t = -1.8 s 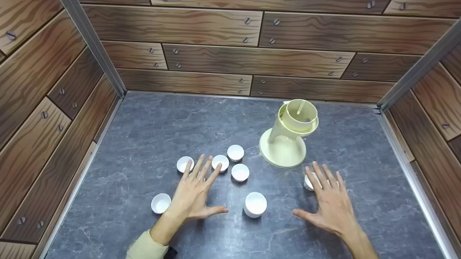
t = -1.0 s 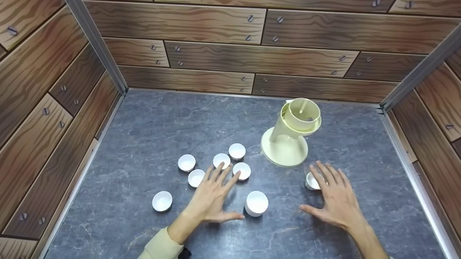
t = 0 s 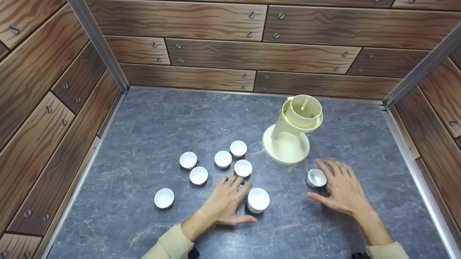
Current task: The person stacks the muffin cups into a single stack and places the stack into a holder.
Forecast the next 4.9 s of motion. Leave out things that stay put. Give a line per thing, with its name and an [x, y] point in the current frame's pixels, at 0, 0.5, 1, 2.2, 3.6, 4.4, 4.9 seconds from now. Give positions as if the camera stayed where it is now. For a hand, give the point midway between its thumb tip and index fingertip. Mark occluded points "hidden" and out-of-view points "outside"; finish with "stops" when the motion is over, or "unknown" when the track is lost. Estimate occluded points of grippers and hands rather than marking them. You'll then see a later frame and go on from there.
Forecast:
white muffin cup: [316, 178] [316, 178] [316, 178] [317, 179] [312, 180] [306, 183] [298, 186]
right hand: [316, 180] [317, 178] [319, 179] [320, 180] [314, 181] [307, 184] [300, 187]

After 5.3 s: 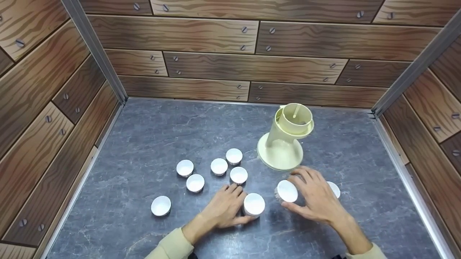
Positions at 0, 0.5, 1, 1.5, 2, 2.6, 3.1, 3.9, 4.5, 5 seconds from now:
white muffin cup: [287, 191] [280, 194] [271, 198] [264, 201] [260, 202] [256, 203] stops
right hand: [289, 193] [282, 195] [274, 199] [268, 203] [263, 204] [259, 204] [258, 205] [258, 205] [261, 204] [272, 199]

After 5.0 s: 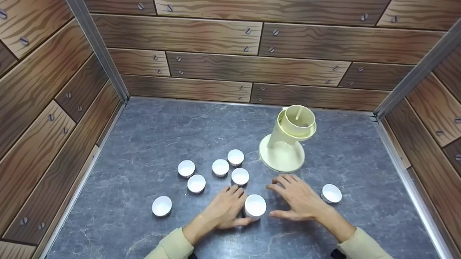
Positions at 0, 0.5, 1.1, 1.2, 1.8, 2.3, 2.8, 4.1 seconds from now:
right hand: [273, 201] [286, 197] [302, 193] [304, 193] [315, 194] [322, 194] [328, 193] [327, 191]

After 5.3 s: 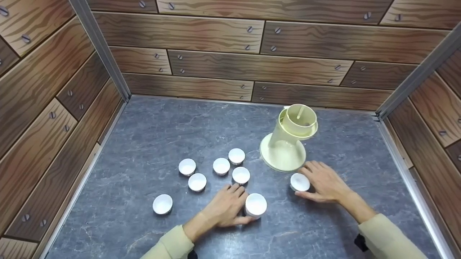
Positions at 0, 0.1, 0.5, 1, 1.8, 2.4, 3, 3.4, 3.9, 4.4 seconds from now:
white muffin cup: [300, 183] [297, 183] [290, 181] [284, 180] [278, 186] [273, 192] [264, 199] [260, 201] [258, 203] [257, 203]
right hand: [301, 184] [298, 183] [292, 182] [287, 183] [279, 189] [274, 195] [265, 201] [261, 203] stops

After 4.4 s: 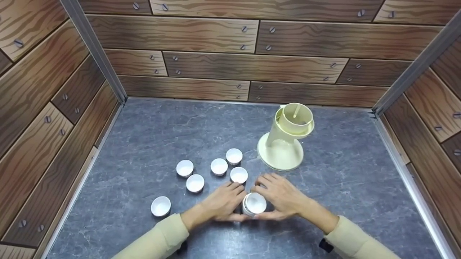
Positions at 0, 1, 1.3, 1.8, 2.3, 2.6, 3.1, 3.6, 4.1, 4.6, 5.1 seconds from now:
left hand: [254, 208] [254, 208] [254, 208] [254, 208] [252, 206] [246, 203] [234, 200] [218, 195] [201, 193] [184, 196] [173, 200]

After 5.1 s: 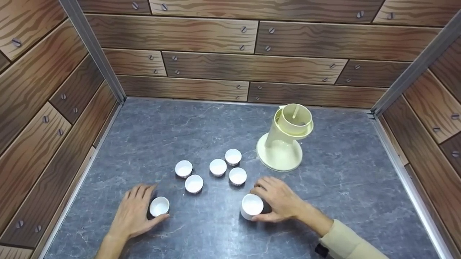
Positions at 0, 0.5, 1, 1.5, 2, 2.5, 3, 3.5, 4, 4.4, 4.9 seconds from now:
white muffin cup: [159, 206] [159, 206] [160, 204] [169, 194] [183, 191] [196, 189] [206, 191] [216, 192] [226, 194] [232, 196] [239, 197]
left hand: [172, 201] [170, 207] [170, 206] [178, 196] [194, 191] [204, 191] [214, 193] [223, 193] [232, 195] [239, 197] [246, 198]

